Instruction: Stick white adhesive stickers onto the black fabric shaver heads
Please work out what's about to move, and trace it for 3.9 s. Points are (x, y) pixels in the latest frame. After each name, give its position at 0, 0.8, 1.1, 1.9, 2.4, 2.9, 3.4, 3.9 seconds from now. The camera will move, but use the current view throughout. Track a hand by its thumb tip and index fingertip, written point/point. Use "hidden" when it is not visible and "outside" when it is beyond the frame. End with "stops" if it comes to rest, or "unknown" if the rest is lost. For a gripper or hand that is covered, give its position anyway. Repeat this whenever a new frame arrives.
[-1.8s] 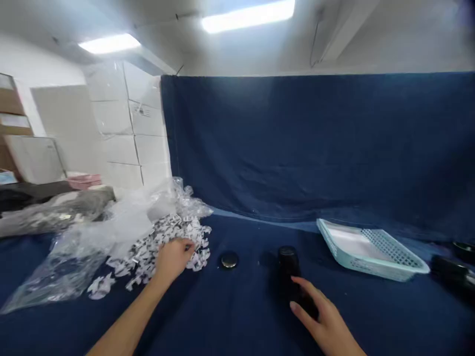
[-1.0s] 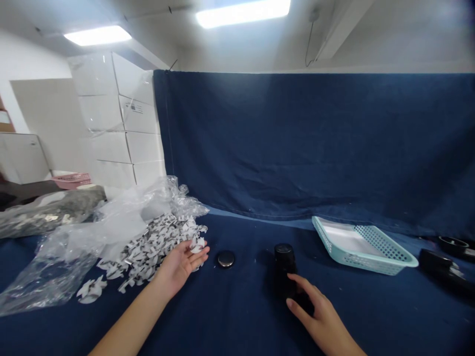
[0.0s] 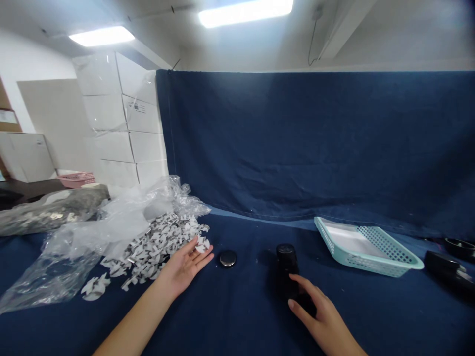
small round white plastic piece: (202, 244) (204, 249) (209, 259) (215, 260) (216, 259) (216, 260) (216, 267) (217, 272)
left hand: (199, 240)/(199, 239) (203, 246)/(203, 238) (219, 261)/(217, 248) (224, 265)/(227, 250) (220, 261)/(226, 250) (220, 260)/(227, 249) (216, 269)/(229, 251) (218, 278)/(230, 264)

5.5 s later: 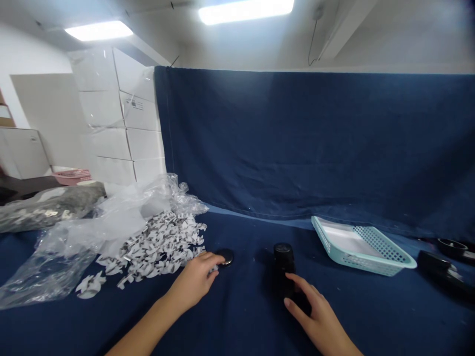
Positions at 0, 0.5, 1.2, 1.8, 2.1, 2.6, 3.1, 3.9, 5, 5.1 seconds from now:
small round white plastic piece: (214, 269) (210, 267) (210, 266) (222, 265) (224, 266) (226, 267) stops
left hand: (215, 270)/(227, 263) (212, 271)/(220, 257) (214, 272)/(217, 260) (223, 270)/(229, 261) (227, 271)/(230, 265) (228, 270)/(232, 271) (229, 272)/(231, 274) (227, 269)/(232, 268) stops

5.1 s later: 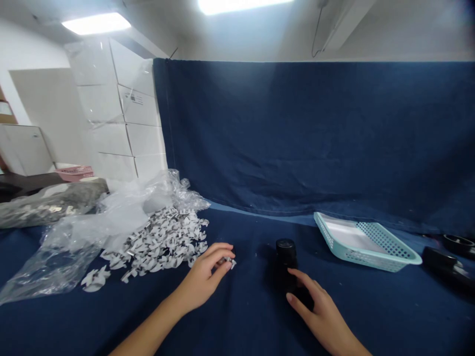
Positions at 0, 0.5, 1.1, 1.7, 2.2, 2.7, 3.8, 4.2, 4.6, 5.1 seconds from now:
small round white plastic piece: (229, 262) (229, 262) (229, 260) (226, 252) (221, 252) (220, 255) (220, 256) (222, 255) (225, 257) (226, 273)
left hand: (228, 262)/(236, 260) (228, 262)/(237, 258) (227, 263)/(237, 255) (223, 259)/(231, 239) (220, 256)/(224, 239) (221, 260)/(226, 238) (224, 260)/(224, 240) (220, 262)/(228, 241) (219, 265)/(231, 242) (220, 276)/(242, 252)

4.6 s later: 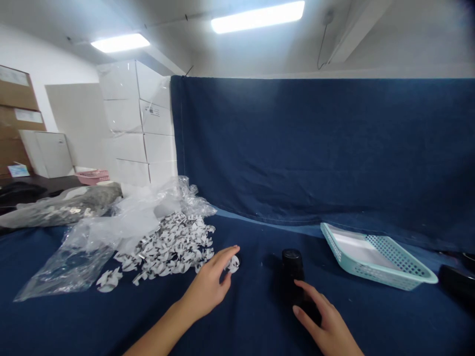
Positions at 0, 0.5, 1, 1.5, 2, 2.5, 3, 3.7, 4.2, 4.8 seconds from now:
small round white plastic piece: (233, 264) (234, 281) (232, 279) (238, 269) (228, 255) (225, 259) (228, 258) (230, 258) (228, 260) (229, 263)
left hand: (227, 271)/(240, 249) (228, 283)/(250, 260) (230, 278)/(238, 274) (235, 265)/(236, 269) (227, 258)/(225, 255) (226, 256)/(224, 263) (227, 260)/(226, 257) (227, 260)/(227, 255) (226, 264)/(227, 256) (226, 263)/(226, 262)

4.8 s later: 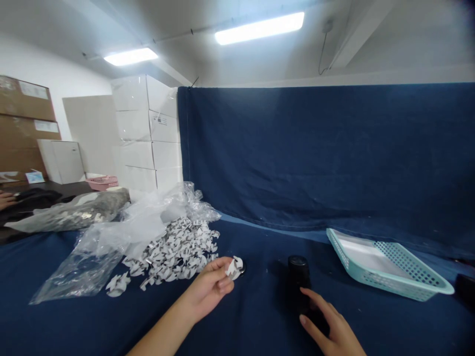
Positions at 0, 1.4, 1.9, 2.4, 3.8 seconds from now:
left hand: (232, 268)/(232, 267) (238, 270)/(234, 273) (236, 267)/(234, 265) (240, 271)/(238, 269) (204, 244)/(208, 238)

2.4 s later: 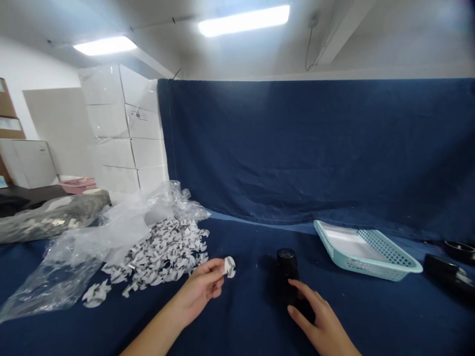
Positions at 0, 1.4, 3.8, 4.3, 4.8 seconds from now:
black fabric shaver: (291, 280) (291, 280) (300, 274) (305, 280) (306, 292)
left hand: (228, 270)/(226, 268) (191, 245)/(195, 239) (290, 293)/(295, 266) (305, 319)/(308, 288) unknown

